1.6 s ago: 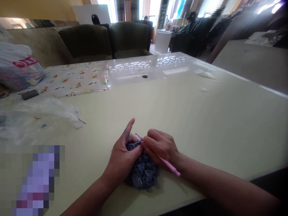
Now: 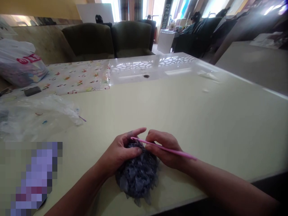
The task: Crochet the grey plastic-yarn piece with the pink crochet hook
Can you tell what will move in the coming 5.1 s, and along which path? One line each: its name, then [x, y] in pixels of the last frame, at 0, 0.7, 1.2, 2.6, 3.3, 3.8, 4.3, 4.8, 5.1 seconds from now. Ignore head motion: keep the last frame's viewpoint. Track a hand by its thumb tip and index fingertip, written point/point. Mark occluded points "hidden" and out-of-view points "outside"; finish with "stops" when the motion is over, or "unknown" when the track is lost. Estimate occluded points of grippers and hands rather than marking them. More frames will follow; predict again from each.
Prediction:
pink crochet hook: [163, 148] [167, 142] [169, 146] [162, 142] [169, 137] [160, 154] [155, 156] [164, 157] [154, 158]
grey plastic-yarn crochet piece: [137, 170] [138, 162] [133, 165] [140, 164] [144, 154] [136, 171] [140, 166] [138, 173] [141, 168]
left hand: [144, 150]/[145, 129] [134, 144]/[139, 127] [132, 142]/[137, 128] [136, 142]/[130, 143] [129, 137]/[127, 110] [143, 146]/[131, 115] [143, 141]/[131, 119] [145, 150]/[131, 115] [145, 142]/[132, 117]
right hand: [146, 144]/[149, 149] [150, 140]/[145, 141] [148, 143]/[143, 145] [146, 140]/[150, 146] [153, 133]/[155, 139] [145, 156]/[146, 154] [146, 141]/[149, 151] [145, 148]/[152, 154] [148, 142]/[151, 153]

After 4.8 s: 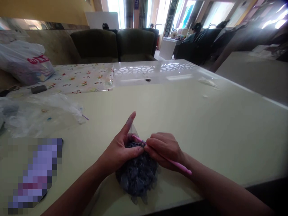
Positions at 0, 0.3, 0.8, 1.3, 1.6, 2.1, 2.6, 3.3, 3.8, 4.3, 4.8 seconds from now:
pink crochet hook: [162, 155] [153, 156] [166, 151] [163, 148] [166, 143] [163, 146] [152, 156] [163, 142] [159, 140] [167, 131] [160, 149]
grey plastic-yarn crochet piece: [137, 169] [140, 165] [131, 165] [139, 171] [135, 164] [133, 161] [139, 161] [132, 158] [140, 163] [151, 158] [141, 166]
left hand: [144, 148]/[132, 115] [145, 141]/[133, 117] [130, 137]/[131, 113] [145, 149]/[144, 126] [136, 144]/[142, 127] [134, 139]/[139, 123] [140, 139]/[135, 121] [133, 137]/[133, 128] [139, 141]/[130, 140] [133, 137]/[130, 147] [141, 139]/[131, 115]
right hand: [145, 146]/[151, 152] [148, 141]/[150, 151] [151, 141]/[154, 149] [148, 142]/[143, 142] [151, 139]/[146, 144] [149, 142]/[144, 147] [143, 141]/[147, 151] [149, 136]/[146, 143] [147, 136]/[149, 141] [156, 125]/[158, 135] [145, 140]/[148, 144]

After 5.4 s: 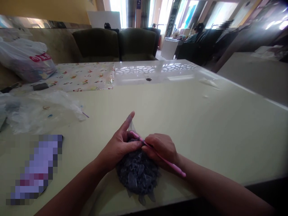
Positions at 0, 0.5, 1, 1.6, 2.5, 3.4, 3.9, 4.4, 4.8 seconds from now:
pink crochet hook: [158, 154] [151, 152] [163, 153] [160, 144] [163, 146] [160, 150] [159, 138] [157, 136] [160, 134]
grey plastic-yarn crochet piece: [137, 169] [140, 163] [135, 166] [138, 168] [136, 157] [141, 165] [137, 157] [141, 161] [151, 166]
left hand: [143, 141]/[133, 113] [142, 139]/[132, 113] [135, 139]/[132, 112] [144, 145]/[144, 123] [134, 136]/[139, 122] [139, 138]/[140, 120] [133, 134]/[130, 131] [137, 137]/[131, 135] [128, 133]/[133, 138]
right hand: [143, 145]/[148, 150] [145, 137]/[148, 148] [148, 143]/[150, 150] [145, 140]/[143, 139] [148, 140]/[145, 145] [144, 142]/[145, 145] [148, 134]/[148, 142] [145, 132]/[147, 139] [150, 130]/[151, 138]

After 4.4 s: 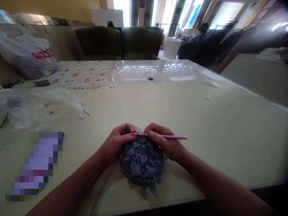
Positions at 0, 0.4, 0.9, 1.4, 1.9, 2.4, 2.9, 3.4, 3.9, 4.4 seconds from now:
pink crochet hook: [158, 136] [162, 133] [159, 140] [154, 149] [158, 154] [159, 158] [167, 147] [161, 140] [133, 123] [133, 123]
grey plastic-yarn crochet piece: [142, 161] [152, 166] [142, 160] [142, 161] [142, 169] [144, 171] [132, 157] [143, 171] [133, 148] [128, 147]
left hand: [138, 136]/[132, 134] [129, 132]/[134, 137] [141, 137]/[137, 114] [143, 136]/[136, 118] [144, 138]/[139, 116] [147, 141]/[143, 120] [132, 132]/[134, 115] [144, 135]/[145, 142] [129, 124]/[126, 128] [125, 125]/[121, 132]
right hand: [146, 132]/[148, 139] [151, 129]/[153, 138] [145, 135]/[146, 140] [144, 135]/[148, 144] [148, 140]/[150, 148] [149, 140]/[151, 150] [152, 137]/[154, 146] [145, 138]/[149, 143] [142, 142]/[148, 141] [130, 159]/[128, 137]

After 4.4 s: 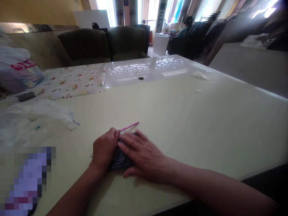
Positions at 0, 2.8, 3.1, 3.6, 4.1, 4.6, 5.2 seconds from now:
pink crochet hook: [126, 128] [116, 122] [115, 123] [118, 119] [147, 142] [150, 145] [153, 148]
grey plastic-yarn crochet piece: [122, 155] [119, 140] [118, 140] [117, 146] [131, 170] [134, 166] [124, 179]
left hand: [118, 131]/[115, 139] [109, 126]/[107, 131] [110, 127]/[106, 129] [108, 123]/[109, 132] [124, 138]/[124, 143] [129, 144]/[131, 123] [116, 148]/[125, 131]
right hand: [124, 168]/[120, 144] outside [131, 155]/[131, 158] [137, 158]/[129, 152] [126, 146]/[131, 149] [136, 140]/[130, 141] [139, 150]/[127, 151]

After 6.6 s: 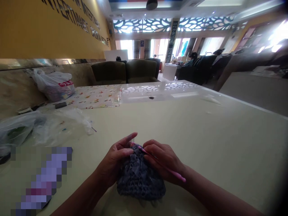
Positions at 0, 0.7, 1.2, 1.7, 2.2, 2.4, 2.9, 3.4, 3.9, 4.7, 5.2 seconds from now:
pink crochet hook: [158, 162] [159, 151] [157, 153] [151, 162] [152, 164] [154, 161] [151, 169] [162, 161] [160, 163] [157, 165] [161, 164]
grey plastic-yarn crochet piece: [140, 175] [144, 177] [142, 177] [140, 177] [140, 180] [139, 180] [135, 181] [130, 177] [129, 179] [133, 182] [130, 182]
left hand: [134, 150]/[136, 134] [135, 151]/[139, 138] [137, 149]/[129, 125] [142, 153]/[132, 129] [140, 151]/[129, 128] [140, 154]/[131, 128] [138, 155]/[137, 131] [128, 152]/[134, 130] [128, 153]/[135, 130] [133, 155]/[138, 132] [128, 158]/[138, 139]
right hand: [146, 156]/[145, 158] [145, 148]/[146, 153] [144, 149]/[145, 154] [145, 151]/[146, 158] [142, 153]/[144, 159] [142, 155]/[143, 158] [142, 156]/[142, 160] [148, 156]/[147, 161] [147, 158]/[143, 161] [144, 158]/[141, 160] [148, 160]/[145, 165]

